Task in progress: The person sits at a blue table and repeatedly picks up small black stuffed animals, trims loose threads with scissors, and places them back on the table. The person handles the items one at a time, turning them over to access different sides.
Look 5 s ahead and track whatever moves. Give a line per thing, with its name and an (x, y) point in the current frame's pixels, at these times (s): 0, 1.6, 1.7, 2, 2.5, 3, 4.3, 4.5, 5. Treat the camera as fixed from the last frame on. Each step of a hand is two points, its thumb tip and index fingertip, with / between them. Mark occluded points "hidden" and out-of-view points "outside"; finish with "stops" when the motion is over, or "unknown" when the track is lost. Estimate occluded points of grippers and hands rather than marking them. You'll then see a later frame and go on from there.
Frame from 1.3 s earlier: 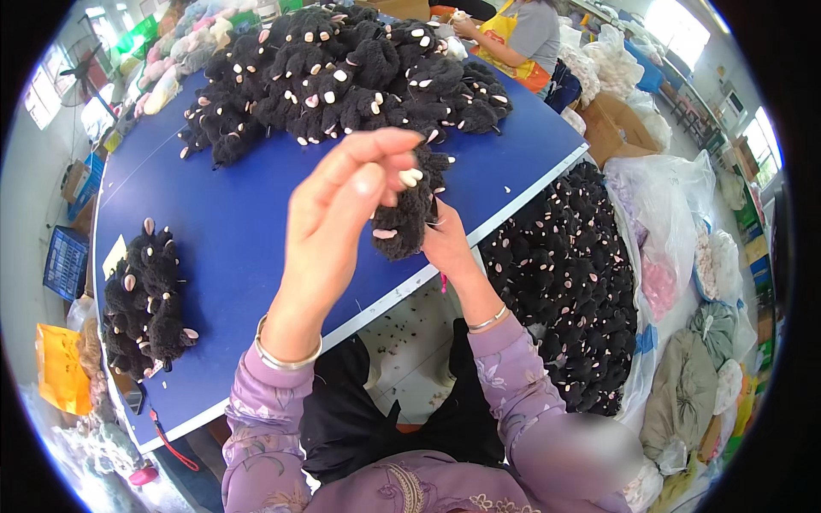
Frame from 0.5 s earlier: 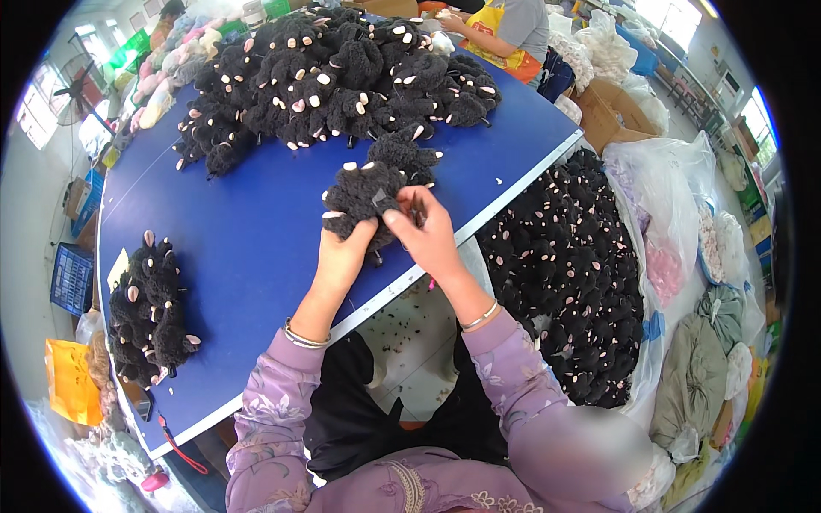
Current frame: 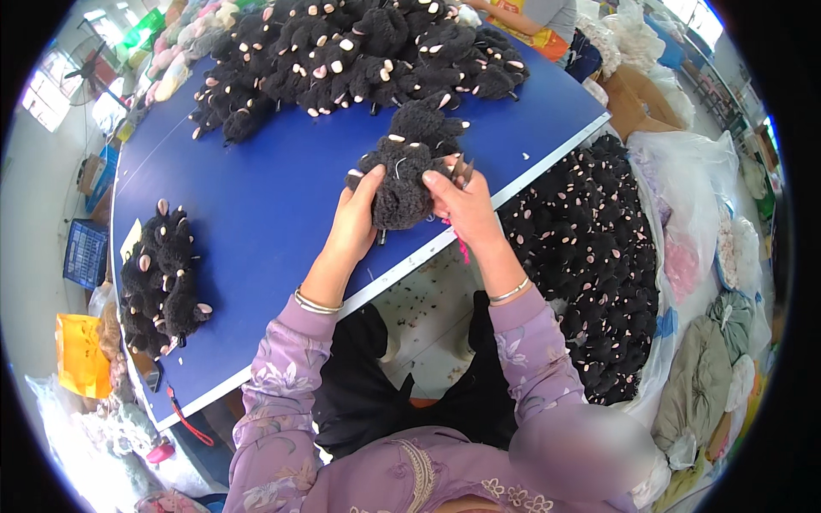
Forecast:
black plush toy: (400, 186) (371, 175) (371, 175) (377, 178) (385, 179) (389, 184) (421, 183) (431, 209) (424, 224)
left hand: (378, 170)/(395, 164) (332, 155)/(354, 167) (333, 155)/(355, 166) (344, 157)/(359, 163) (351, 158)/(364, 165) (346, 156)/(368, 168) (414, 201)/(419, 192) (423, 218)/(425, 206) (427, 220)/(433, 212)
right hand: (428, 174)/(431, 178) (416, 179)/(418, 200) (409, 184)/(414, 201) (400, 192)/(412, 205) (438, 164)/(432, 195) (446, 254)/(440, 247) (478, 142)/(452, 163) (442, 174)/(435, 173) (430, 164)/(424, 165)

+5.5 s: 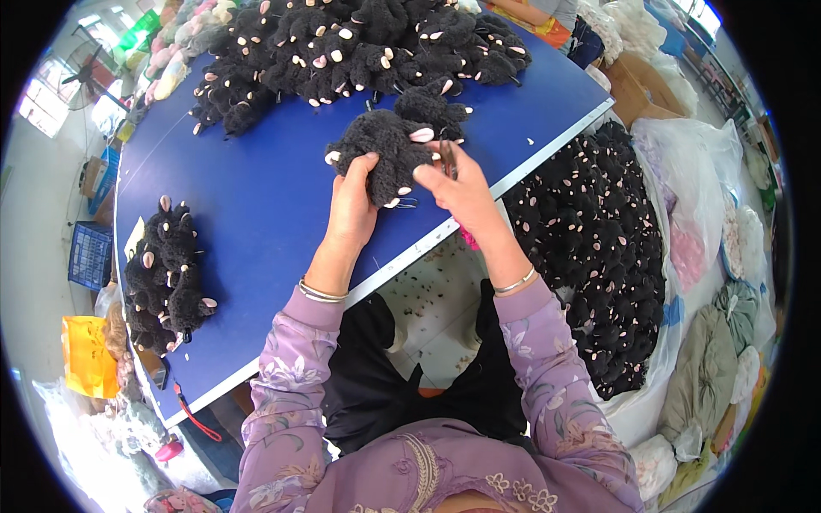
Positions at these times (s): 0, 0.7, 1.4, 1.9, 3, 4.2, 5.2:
black plush toy: (432, 113) (432, 113) (432, 113) (399, 118) (435, 172) (434, 164) (371, 146)
thread scissors with pink cord: (448, 160) (450, 157) hidden hidden (478, 137) (490, 141) (450, 161)
left hand: (371, 154)/(388, 144) (346, 146)/(392, 138) (397, 157)/(395, 141) (414, 173)/(413, 168) (447, 210)/(449, 212) (395, 158)/(396, 171) (364, 143)/(370, 127)
right hand: (421, 164)/(420, 152) (429, 165)/(426, 165) (443, 145)/(452, 130) (425, 136)/(431, 125) (462, 137)/(446, 141) (462, 141)/(448, 142) (421, 166)/(430, 164)

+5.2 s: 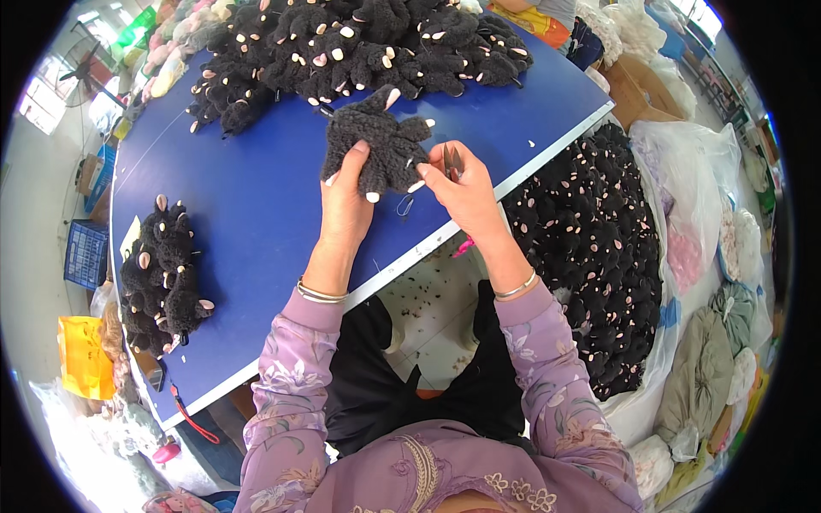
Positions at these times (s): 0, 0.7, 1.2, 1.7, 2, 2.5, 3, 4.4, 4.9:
black plush toy: (376, 147) (362, 155) (369, 159) (364, 161) (374, 162) (392, 169) (663, 78) hidden hidden
thread scissors with pink cord: (452, 163) (450, 179) (425, 180) (436, 189) (452, 189) (451, 163) (524, 154) (473, 150) (484, 159)
pile of black plush toys: (357, 51) (357, 51) (357, 51) (357, 51) (357, 51) (357, 51) (357, 51) (386, 48) (357, 62)
left hand: (365, 143)/(371, 127) (361, 146)/(368, 136) (372, 149)/(378, 143) (366, 147)/(373, 141) (373, 144)/(382, 133) (384, 168)/(406, 156) (378, 148)/(394, 146) (384, 71)/(348, 61) (261, 47)/(248, 44)
right hand: (422, 167)/(431, 166) (418, 176)/(423, 171) (406, 188)/(410, 179) (407, 195)/(407, 179) (427, 204)/(430, 203) (432, 163)/(427, 159) (526, 124)/(496, 117) (461, 141)/(453, 152) (463, 150)/(473, 158)

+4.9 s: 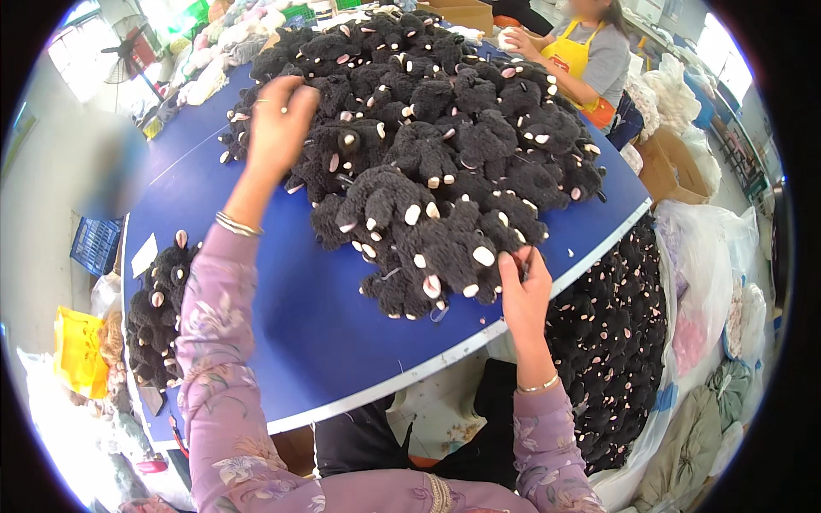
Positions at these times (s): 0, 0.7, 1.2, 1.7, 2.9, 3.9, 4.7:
black plush toy: (402, 291) (402, 291) (467, 375) (482, 382) (371, 429) (330, 452) (324, 446)
black plush toy: (449, 250) (466, 259) (499, 300) (483, 238) stops
thread scissors with pink cord: (523, 267) (528, 252) (521, 237) (562, 249) (454, 345) (435, 351) hidden
left hand: (308, 93)/(294, 83) (322, 128)/(317, 117) (338, 226)/(313, 180) (461, 306)/(467, 279) (413, 353)/(408, 330) (409, 338)/(409, 328) (404, 325)/(399, 321)
right hand: (505, 255)/(512, 263) (500, 253)/(509, 244) (490, 231)/(506, 227) (553, 239)/(531, 237) (427, 355)/(445, 329) (428, 364)/(456, 356) (432, 350)/(459, 347)

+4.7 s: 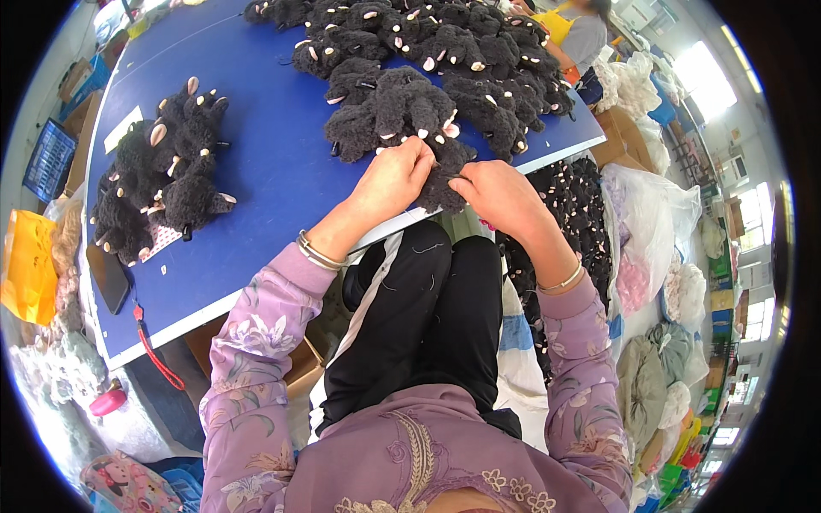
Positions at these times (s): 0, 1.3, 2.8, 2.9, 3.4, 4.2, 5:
black plush toy: (443, 176) (442, 176) (440, 221) (446, 221) (467, 218) (442, 209) (416, 208)
thread scissors with pink cord: hidden hidden (471, 203) (480, 205) (503, 204) (535, 203) (486, 252)
left hand: (431, 160)/(422, 162) (425, 153)/(420, 160) (455, 249)/(451, 223) (446, 240)/(442, 215) (451, 255)/(465, 219) (451, 240)/(459, 222) (442, 224)/(444, 211)
right hand: (456, 183)/(474, 189) (466, 164)/(479, 175) (470, 214)/(476, 197) (483, 218)/(485, 198) (485, 219)/(485, 191) (517, 196)/(506, 204) (458, 255)/(470, 246)

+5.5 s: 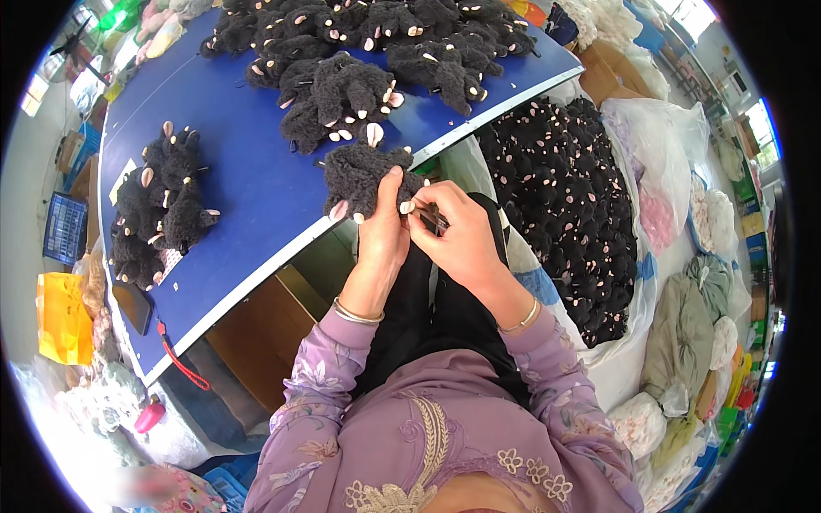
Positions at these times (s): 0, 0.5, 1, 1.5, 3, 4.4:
black plush toy: (369, 181) (371, 181) (377, 171) (395, 171) hidden hidden
black plush toy: (440, 73) (440, 73) (440, 73) (440, 73) (441, 71) (429, 171)
thread scissors with pink cord: (431, 218) (445, 219) (490, 206) (455, 215) (458, 115) (503, 179)
left hand: (396, 170)/(402, 162) (404, 172)/(397, 158) (392, 165)/(402, 163) (404, 168)/(411, 156) (393, 182)/(408, 189) (395, 165)/(408, 153)
right hand: (417, 217)/(425, 201) (427, 219)/(435, 214) (456, 203)/(468, 198) (442, 212)/(452, 199) (454, 119)/(453, 111) (465, 180)/(464, 174)

